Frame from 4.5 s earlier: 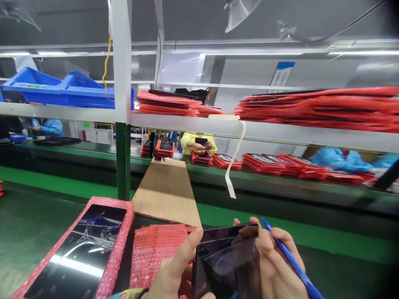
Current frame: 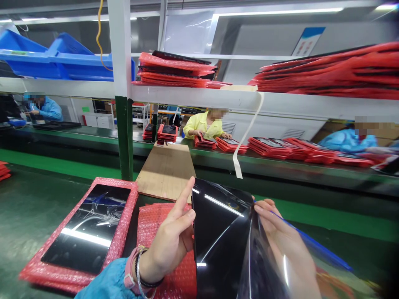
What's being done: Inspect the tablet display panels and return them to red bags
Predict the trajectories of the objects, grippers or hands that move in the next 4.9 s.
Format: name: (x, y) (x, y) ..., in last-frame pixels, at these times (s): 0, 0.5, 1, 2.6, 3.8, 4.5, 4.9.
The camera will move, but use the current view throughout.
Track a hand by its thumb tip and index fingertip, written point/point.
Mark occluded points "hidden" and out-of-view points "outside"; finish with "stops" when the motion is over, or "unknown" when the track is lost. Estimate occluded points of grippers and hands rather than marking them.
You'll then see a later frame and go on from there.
black tablet display panel with protective film: (227, 248) (229, 247) (232, 247) (250, 245) (183, 282) (128, 251) (88, 237)
blue plastic pry tool: (300, 233) (308, 238) (293, 230) (342, 252) hidden (240, 258) (239, 261)
red bubble wrap bag: (163, 245) (163, 245) (163, 245) (163, 245) (181, 282) (130, 251) (88, 241)
left hand: (198, 209)/(191, 181) (197, 210)/(192, 182) (198, 208)/(190, 181) outside/(212, 199) (158, 258)/(154, 248) (114, 220)/(115, 207) (88, 214)/(92, 205)
right hand: (253, 208)/(267, 204) (256, 209)/(274, 206) (249, 206)/(265, 200) (285, 212)/(306, 208) unknown

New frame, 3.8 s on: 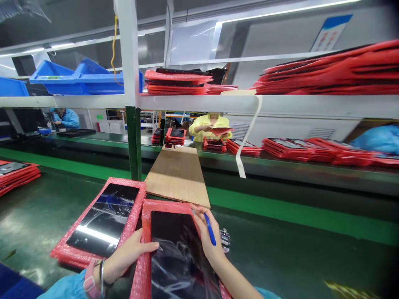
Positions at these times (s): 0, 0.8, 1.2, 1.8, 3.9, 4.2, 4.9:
black tablet display panel with protective film: (181, 259) (134, 228) (105, 219) (110, 206) stops
black tablet display panel with protective film: hidden (187, 250) (187, 250) (187, 250) (191, 204) (187, 200) (184, 203)
blue plastic pry tool: hidden (245, 256) (244, 260) (239, 268) hidden hidden (272, 232)
red bubble wrap bag: (178, 256) (136, 227) (105, 222) (109, 204) stops
left hand: (162, 245)/(160, 238) (126, 210)/(127, 200) (104, 206)/(107, 199) (113, 186)/(109, 181) (171, 191)/(165, 174) (169, 188)/(167, 173) (172, 186)/(168, 175)

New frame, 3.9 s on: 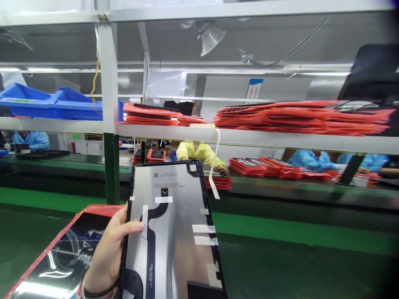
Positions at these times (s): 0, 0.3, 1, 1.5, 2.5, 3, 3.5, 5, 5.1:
black tablet display panel with protective film: (171, 237) (167, 233) (164, 236) (162, 229) (167, 228) (168, 228) (160, 231) (166, 238) (167, 238)
blue plastic pry tool: hidden hidden (246, 262) (241, 268) (241, 271) (233, 270) (245, 271) (256, 263) (256, 262)
left hand: (149, 226)/(144, 205) (147, 223)/(145, 204) (150, 220)/(146, 206) (150, 227)/(148, 220) unknown

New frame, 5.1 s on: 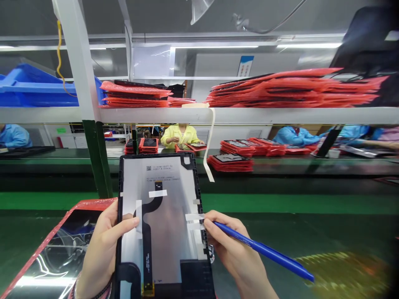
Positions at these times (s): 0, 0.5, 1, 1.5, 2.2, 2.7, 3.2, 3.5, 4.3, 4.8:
black tablet display panel with protective film: (163, 228) (167, 226) (166, 230) (166, 229) (164, 225) (164, 223) (166, 221) (166, 222) (159, 207) (177, 216)
blue plastic pry tool: (257, 247) (246, 249) (256, 243) (255, 241) (243, 241) (243, 240) (240, 238) (238, 238) (252, 235) (245, 233)
left hand: (145, 216)/(140, 201) (152, 221)/(149, 207) (150, 216)/(145, 194) (149, 217)/(146, 194) (147, 209)/(145, 193) (147, 209)/(147, 194) (153, 218)/(147, 196) (152, 220)/(147, 195) (146, 217)/(145, 212) (157, 225)/(182, 220)
right hand: (202, 220)/(200, 232) (196, 215)/(195, 220) (203, 218)/(197, 211) (201, 217)/(196, 211) (199, 231)/(193, 202) (197, 229)/(194, 203) (199, 225)/(196, 201) (199, 226)/(196, 202) (232, 204)/(221, 202) (216, 217)/(209, 215)

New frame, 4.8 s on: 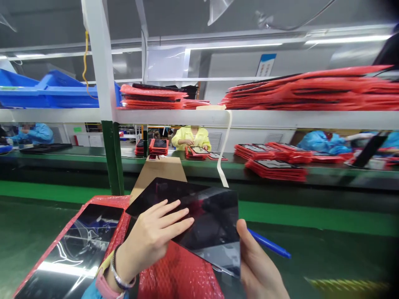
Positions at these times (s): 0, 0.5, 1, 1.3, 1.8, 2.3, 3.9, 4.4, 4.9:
black tablet display panel with protective film: (190, 218) (192, 209) (207, 206) (174, 206) (164, 196) (169, 202) (163, 231) (177, 240) (180, 242)
blue plastic pry tool: (265, 242) (255, 250) (287, 263) (265, 264) (239, 262) (240, 271) (291, 296) (293, 292) (265, 293)
left hand: (170, 224)/(195, 222) (195, 259)/(206, 266) (159, 197)/(155, 204) (133, 197)/(128, 198) (122, 197)/(118, 199) (123, 191)/(120, 193) (113, 190)/(115, 192) (125, 200)/(136, 205) (135, 205)/(145, 209)
right hand: (232, 222)/(224, 220) (223, 228)/(212, 214) (246, 233)/(235, 219) (227, 223)/(220, 203) (205, 249)/(212, 200) (209, 273)/(213, 206) (226, 254)/(210, 244) (226, 248)/(211, 238) (206, 268)/(200, 247)

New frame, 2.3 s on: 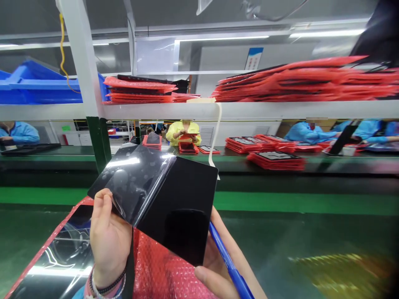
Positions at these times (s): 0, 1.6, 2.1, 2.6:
black tablet display panel with protective film: (159, 199) (154, 229) (167, 238) (170, 239)
blue plastic pry tool: (229, 263) (276, 282) (279, 277) (252, 282)
left hand: (111, 191)/(108, 193) (101, 190)/(103, 193) (112, 200)/(125, 204) (123, 205)/(134, 209)
right hand: (199, 268)/(203, 200) (216, 246)/(201, 237) (216, 241)/(203, 231) (196, 263)/(192, 242)

